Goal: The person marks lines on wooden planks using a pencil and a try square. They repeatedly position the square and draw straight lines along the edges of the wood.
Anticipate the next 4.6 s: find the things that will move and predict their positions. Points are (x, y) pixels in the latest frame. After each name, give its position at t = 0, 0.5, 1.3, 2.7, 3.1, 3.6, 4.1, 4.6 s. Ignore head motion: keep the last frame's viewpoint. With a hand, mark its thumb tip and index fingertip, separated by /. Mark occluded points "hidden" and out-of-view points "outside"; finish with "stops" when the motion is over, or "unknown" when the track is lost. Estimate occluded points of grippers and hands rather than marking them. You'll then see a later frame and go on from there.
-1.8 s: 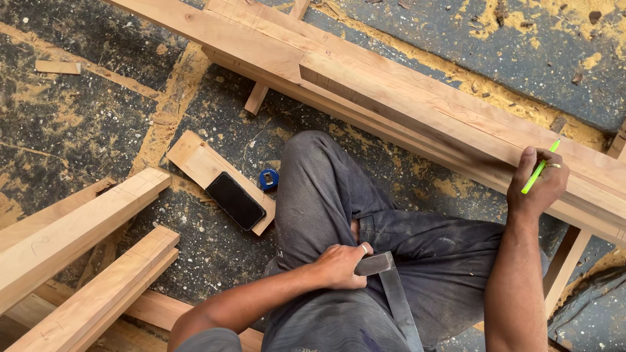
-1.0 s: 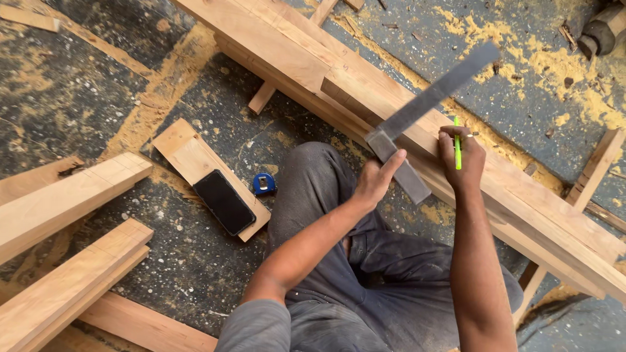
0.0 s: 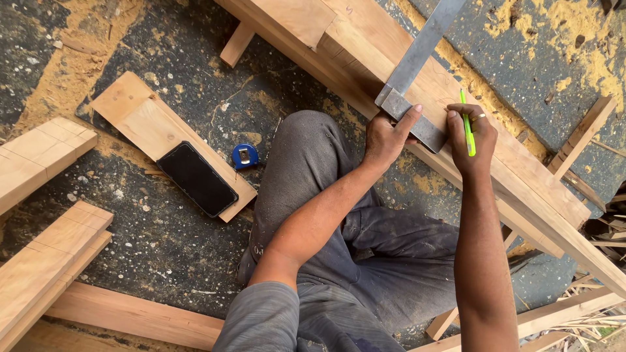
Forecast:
metal try square: (406, 73) (402, 74) (401, 71) (399, 77) (399, 83) (397, 91) (396, 86) (399, 75)
neon green pencil: (468, 123) (468, 123) (470, 121) (454, 57) (440, 52) (424, 42) (429, 33) (469, 60)
pale wooden plank: (494, 171) (496, 169) (495, 173) (462, 167) stops
right hand: (453, 113)/(453, 109) (454, 113)/(453, 110) (459, 112)/(458, 104) (442, 56)/(431, 63) (415, 58)/(411, 66) (398, 55)/(406, 57) (405, 45)/(410, 50) (459, 57)/(449, 60)

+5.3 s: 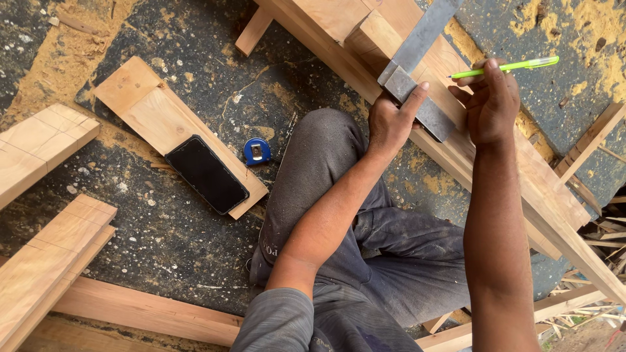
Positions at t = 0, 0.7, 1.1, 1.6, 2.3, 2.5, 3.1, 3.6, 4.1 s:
metal try square: (408, 57) (407, 55) (408, 63) (405, 69) (403, 71) (396, 78) (408, 59) (377, 234) (335, 274)
neon green pencil: (505, 67) (503, 67) (474, 37) (457, 23) (454, 21) (436, 50) (522, 181) (564, 252) (545, 229)
pale wooden plank: (523, 191) (523, 191) (523, 191) (523, 191) (523, 191) (523, 191) (509, 172) (552, 200) outside
left hand: (424, 88)/(419, 103) (422, 86)/(419, 97) (425, 88)/(420, 93) (427, 88)/(421, 94) (424, 89)/(418, 96) (421, 91)/(415, 103) (421, 107)/(412, 115) (381, 226)/(365, 219) (349, 236)/(342, 212)
right hand: (493, 63)/(480, 66) (492, 63)/(478, 66) (447, 41)/(437, 47) (424, 34)/(423, 40) (429, 24)/(428, 30) (409, 44)/(418, 43) (525, 168)/(524, 160) (573, 230)/(571, 221) (558, 216)/(545, 209)

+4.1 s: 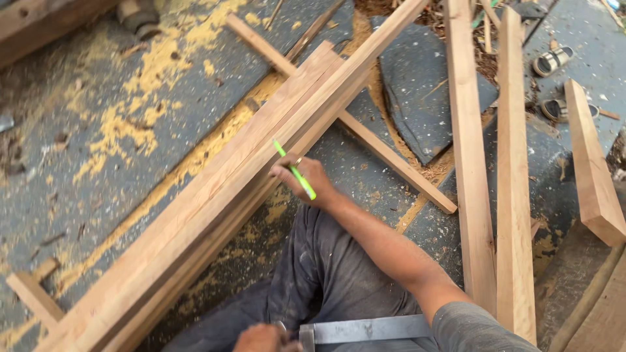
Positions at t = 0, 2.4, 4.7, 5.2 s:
metal try square: (352, 330) (300, 346) stops
pale wooden plank: (259, 161) (82, 327) hidden outside
left hand: (295, 333)/(280, 324) (185, 195)/(159, 180) unknown
right hand: (275, 167)/(276, 167) (259, 170)/(254, 169) unknown

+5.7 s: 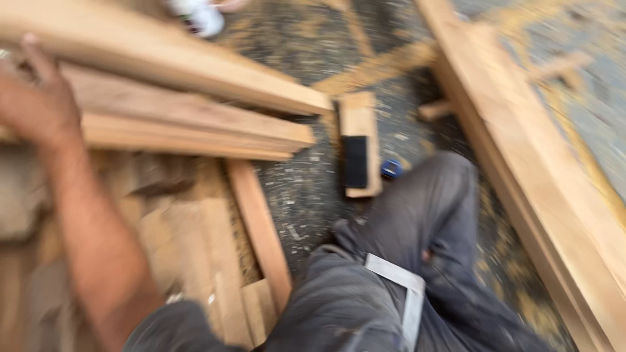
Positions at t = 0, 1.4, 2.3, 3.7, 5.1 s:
pale wooden plank: (176, 110) hidden hidden hidden (490, 204)
long wooden plank with a knot: (518, 147) (595, 211) (591, 210) (582, 205) (582, 205)
left hand: (46, 51)/(42, 62) (527, 244)/(562, 216) (597, 259)/(582, 233) (569, 313)/(579, 310) outside

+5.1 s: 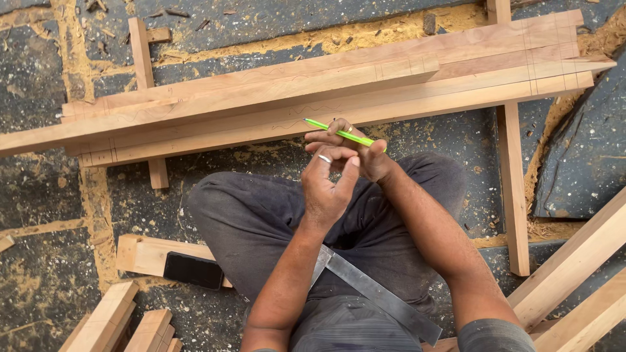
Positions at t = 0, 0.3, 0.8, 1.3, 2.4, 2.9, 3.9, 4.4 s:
neon green pencil: (342, 134) (343, 136) (342, 147) (348, 139) (279, 85) (312, 85) (310, 98) (319, 98)
long wooden plank with a knot: (201, 106) (201, 106) (201, 106) (201, 106) (115, 131) (111, 128) (228, 121) (272, 108)
left hand: (355, 160)/(352, 155) (378, 164)/(371, 151) (363, 168)/(355, 164) (360, 163)/(355, 159) (250, 142)/(259, 149) (221, 119)/(230, 121) (220, 140)/(225, 140) (241, 133)/(245, 131)
right hand: (385, 145)/(327, 133) (394, 148)/(333, 133) (372, 158)/(324, 144) (371, 144)/(333, 133) (269, 115)/(274, 80) (309, 105)/(304, 85) (314, 110)/(295, 92) (322, 104)/(299, 93)

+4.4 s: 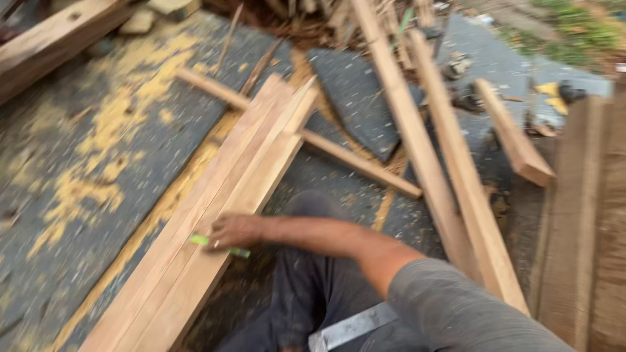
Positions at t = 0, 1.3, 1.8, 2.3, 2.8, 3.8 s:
neon green pencil: (219, 245) (268, 234) (262, 231) (263, 226) (268, 208) (360, 201)
long wooden plank with a knot: (186, 284) outside outside outside outside outside
left hand: (160, 331)/(163, 326) outside/(134, 348) outside outside unknown
right hand: (224, 248)/(198, 254) (265, 252)/(255, 236) (250, 251)/(249, 230) (246, 230)/(248, 209) (253, 206)/(256, 192) (348, 199)/(343, 189)

